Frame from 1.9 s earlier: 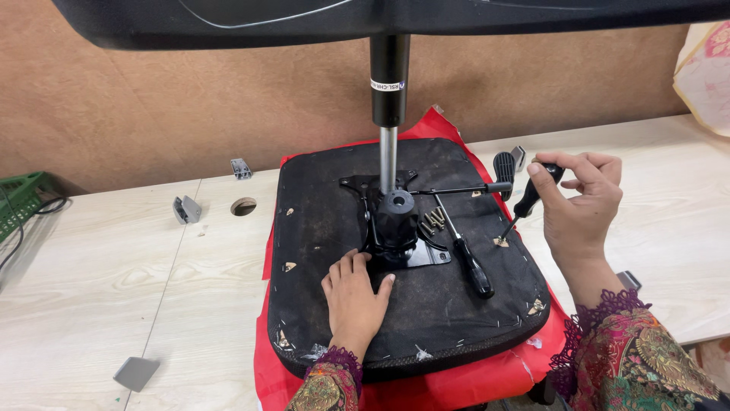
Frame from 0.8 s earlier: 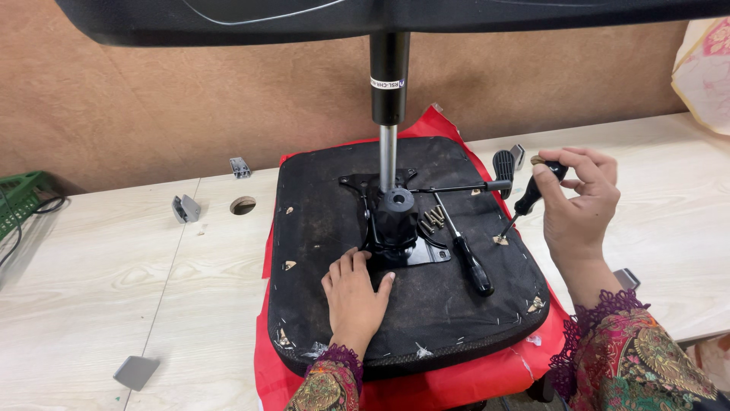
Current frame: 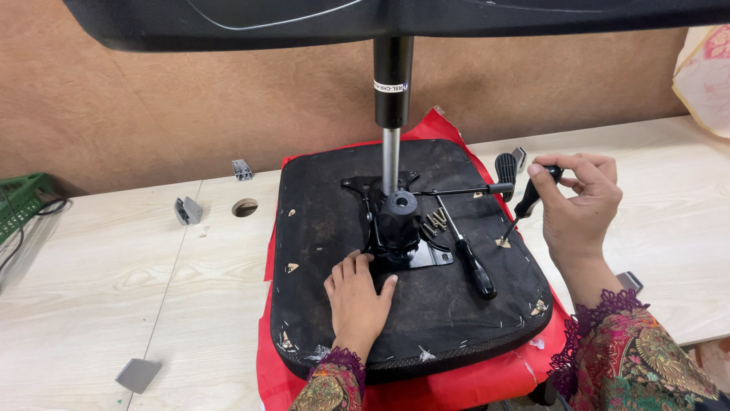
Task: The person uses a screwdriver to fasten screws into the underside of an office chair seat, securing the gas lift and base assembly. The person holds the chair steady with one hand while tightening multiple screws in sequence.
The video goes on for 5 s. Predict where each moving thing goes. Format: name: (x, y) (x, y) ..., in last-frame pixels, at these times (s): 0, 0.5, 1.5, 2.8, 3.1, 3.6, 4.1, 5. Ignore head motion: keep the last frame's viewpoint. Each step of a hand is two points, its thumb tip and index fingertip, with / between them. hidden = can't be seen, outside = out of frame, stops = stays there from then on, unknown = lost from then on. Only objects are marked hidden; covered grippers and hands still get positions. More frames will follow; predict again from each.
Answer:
right hand: (532, 167)/(538, 158) (538, 166)/(542, 158) (532, 168)/(540, 154) (551, 168)/(550, 156) (555, 170)/(552, 159) (562, 167)/(551, 156) (559, 169)/(550, 156) (542, 166)/(547, 154)

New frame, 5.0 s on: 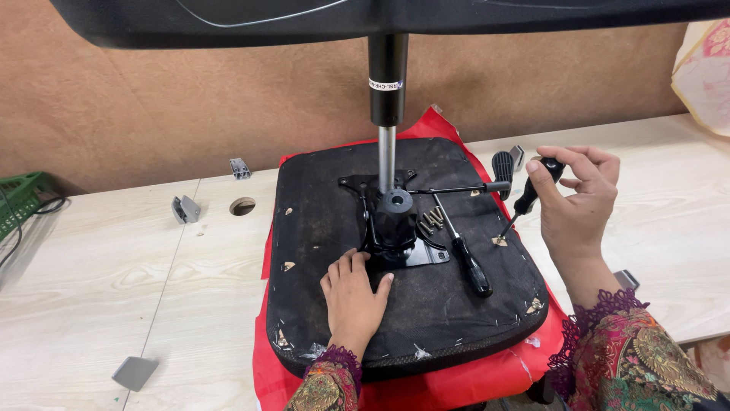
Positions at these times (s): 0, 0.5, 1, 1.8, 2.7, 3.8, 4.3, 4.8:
right hand: (538, 164)/(543, 152) (556, 171)/(543, 158) (555, 168)/(549, 153) (550, 166)/(548, 152) (529, 170)/(540, 157) (542, 168)/(540, 148) (532, 169)/(536, 155) (526, 173)/(533, 161)

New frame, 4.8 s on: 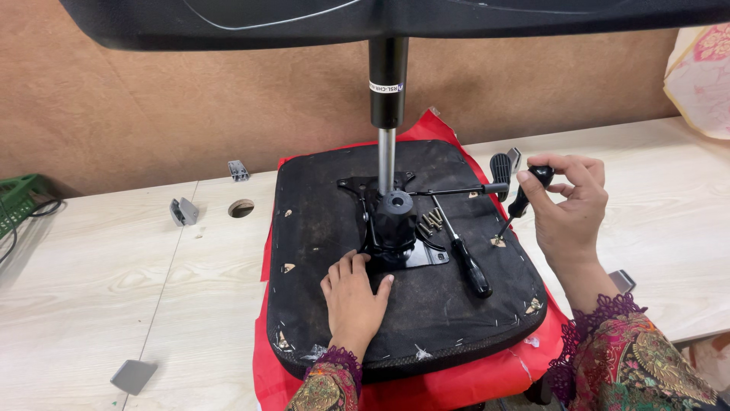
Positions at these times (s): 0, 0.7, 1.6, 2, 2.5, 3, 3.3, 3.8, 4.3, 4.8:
black-handled screwdriver with shorter shaft: (521, 201) (516, 204) (526, 193) (505, 216) (479, 231) (475, 225) stops
black-handled screwdriver with longer shaft: (463, 251) (463, 251) (463, 251) (463, 251) (463, 251) (460, 246) (463, 248) (498, 252) (541, 257) (552, 299)
small brass screw: (500, 236) (500, 236) (470, 219) (448, 213) stops
right hand: (526, 173)/(532, 161) (519, 174)/(530, 162) (541, 191)/(566, 167) (517, 229)/(546, 223) (488, 258)/(497, 250) (457, 255)/(474, 243) (458, 263)/(474, 245) (501, 272)/(511, 256) (546, 271)/(552, 260) (539, 276)/(539, 272)

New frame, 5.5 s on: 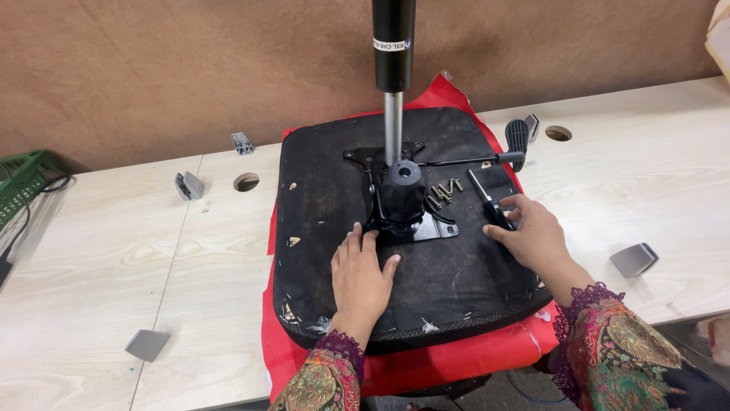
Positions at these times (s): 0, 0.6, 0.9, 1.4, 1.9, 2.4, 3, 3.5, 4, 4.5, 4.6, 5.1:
black-handled screwdriver with shorter shaft: (494, 211) (550, 209) (547, 215) (408, 224) (329, 271) (294, 275) (278, 279) (274, 275) (265, 280) (260, 283) (260, 281) (269, 278)
left hand: (396, 257)/(372, 230) (396, 274)/(374, 250) (395, 283)/(373, 256) (365, 318)/(346, 305) (355, 344)/(329, 315) (301, 317)/(289, 309) (303, 318)/(291, 314) (307, 318)/(293, 316) (307, 307)/(291, 315) (311, 306)/(294, 315) stops
right hand: (487, 229)/(506, 204) (554, 198)/(575, 186) (560, 170)/(592, 150) (427, 191)/(443, 157) (347, 255)/(351, 213) (305, 266)/(307, 221) (284, 273)/(278, 224) (278, 273)/(283, 226) (272, 281)/(247, 243) (257, 277)/(234, 253) (262, 274)/(237, 250) (268, 269)/(245, 247)

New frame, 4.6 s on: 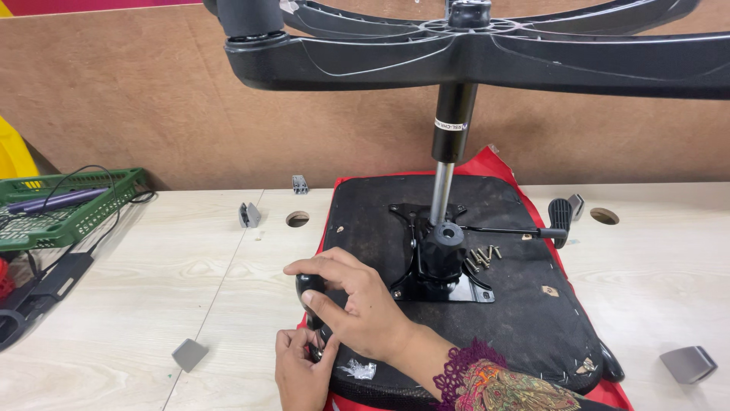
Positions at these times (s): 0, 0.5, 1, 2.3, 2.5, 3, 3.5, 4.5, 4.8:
left hand: (337, 338)/(320, 346) (337, 334)/(321, 348) (336, 333)/(319, 332) (350, 344)/(326, 341) (351, 344)/(324, 341) (350, 343)/(325, 341) (347, 339)/(325, 341) (347, 343)/(326, 335) (347, 342)/(325, 329)
right hand: (308, 297)/(290, 272) (314, 294)/(298, 270) (302, 302)/(295, 279) (315, 281)/(301, 268) (307, 290)/(297, 277) (303, 292)/(290, 275) (310, 292)/(296, 270) (301, 303)/(287, 287) (298, 310)/(287, 286)

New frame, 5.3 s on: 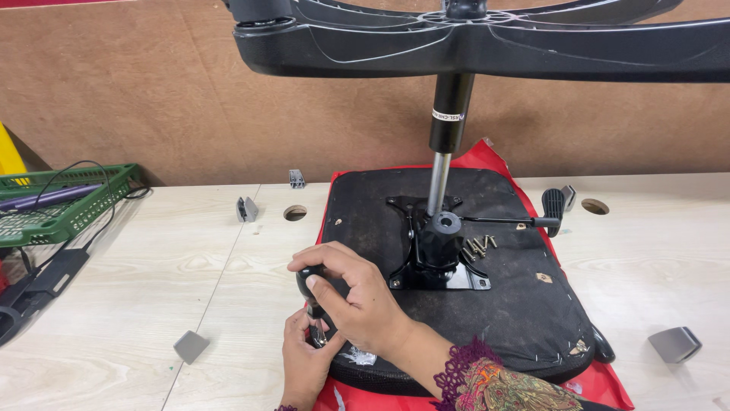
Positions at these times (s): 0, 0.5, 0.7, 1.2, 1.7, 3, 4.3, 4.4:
left hand: (345, 333)/(324, 328) (345, 335)/(324, 317) (345, 333)/(324, 313) (345, 334)/(323, 325) (345, 333)/(320, 334) (346, 333)/(324, 320) stops
right hand: (307, 286)/(293, 269) (311, 289)/(292, 269) (303, 295)/(291, 274) (311, 287)/(289, 273) (313, 280)/(296, 268) (309, 288)/(290, 274) (304, 298)/(285, 286) (307, 295)/(286, 284)

